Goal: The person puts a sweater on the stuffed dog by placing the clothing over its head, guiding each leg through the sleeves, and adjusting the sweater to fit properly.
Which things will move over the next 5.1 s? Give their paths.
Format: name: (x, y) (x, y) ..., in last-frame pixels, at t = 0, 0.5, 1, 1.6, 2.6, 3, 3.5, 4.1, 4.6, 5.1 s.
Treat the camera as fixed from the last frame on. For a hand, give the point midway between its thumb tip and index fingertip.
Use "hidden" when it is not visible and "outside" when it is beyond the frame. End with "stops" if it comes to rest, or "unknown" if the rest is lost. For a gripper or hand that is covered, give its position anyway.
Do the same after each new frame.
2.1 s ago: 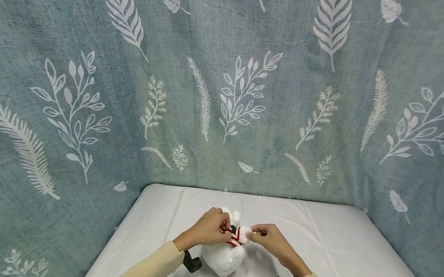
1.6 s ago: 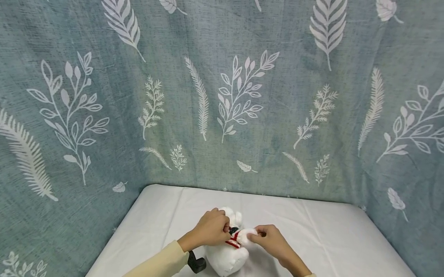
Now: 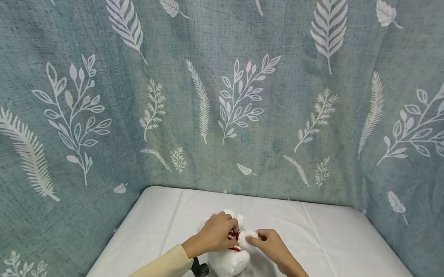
white stuffed dog: (229, 252) (230, 252) (234, 252) (238, 248) (237, 248) stops
red and white striped sweater: (235, 239) (236, 242) (244, 242) (238, 234) (238, 230) (240, 229) (239, 232) (237, 235) (235, 237) (232, 237)
left hand: (239, 234) (237, 235) (245, 235) (238, 234) (235, 228) (239, 227) (237, 224) (234, 222) (233, 230) (233, 232)
right hand: (252, 235) (257, 240) (264, 245) (267, 255) (246, 237) (244, 234) (247, 228) (246, 235) (244, 234) (240, 237)

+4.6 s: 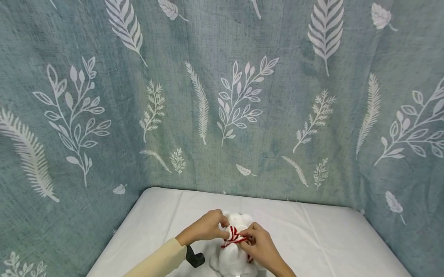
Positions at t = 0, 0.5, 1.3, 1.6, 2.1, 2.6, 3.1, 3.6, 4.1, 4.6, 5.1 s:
white stuffed dog: (234, 249) (233, 249) (234, 247) (232, 248) (233, 247) (231, 247) (232, 245) (232, 245) (232, 245) (236, 228) (239, 224)
left hand: (232, 230) (232, 232) (233, 224) (234, 228) (230, 222) (234, 228) (230, 223) (228, 224) (229, 228) (234, 223) (235, 220)
right hand: (243, 234) (240, 237) (248, 238) (244, 236) (246, 240) (242, 238) (244, 234) (252, 231) (244, 232) (246, 223) (248, 224)

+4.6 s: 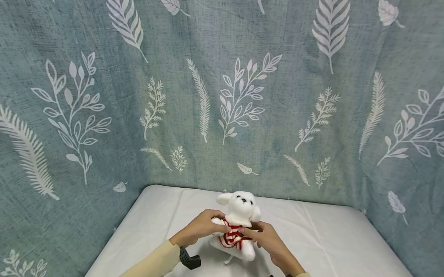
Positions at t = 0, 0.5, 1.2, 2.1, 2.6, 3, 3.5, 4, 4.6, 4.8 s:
white stuffed dog: (237, 227) (240, 223) (236, 228) (235, 232) (235, 233) (235, 234) (235, 235) (227, 235) stops
red and white striped sweater: (233, 235) (234, 237) (234, 244) (226, 243) (228, 244) (233, 247) (240, 250) (234, 236) (233, 236) (229, 239)
left hand: (235, 222) (236, 219) (233, 226) (218, 208) (249, 207) (251, 216) (247, 218) (234, 222) (232, 220) (231, 219)
right hand: (247, 222) (249, 223) (246, 225) (249, 229) (253, 232) (255, 233) (254, 233) stops

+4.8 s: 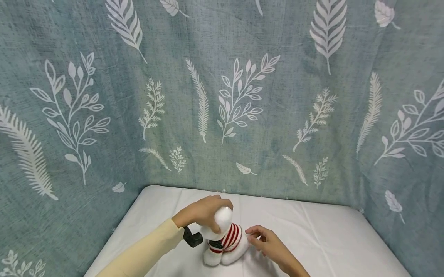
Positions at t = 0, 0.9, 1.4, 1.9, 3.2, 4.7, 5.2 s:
left hand: (230, 219) (228, 223) (229, 224) (229, 224) (229, 224) (230, 215) (213, 201)
right hand: (250, 230) (253, 242) (247, 230) (250, 234) (243, 234) (249, 232) (243, 237)

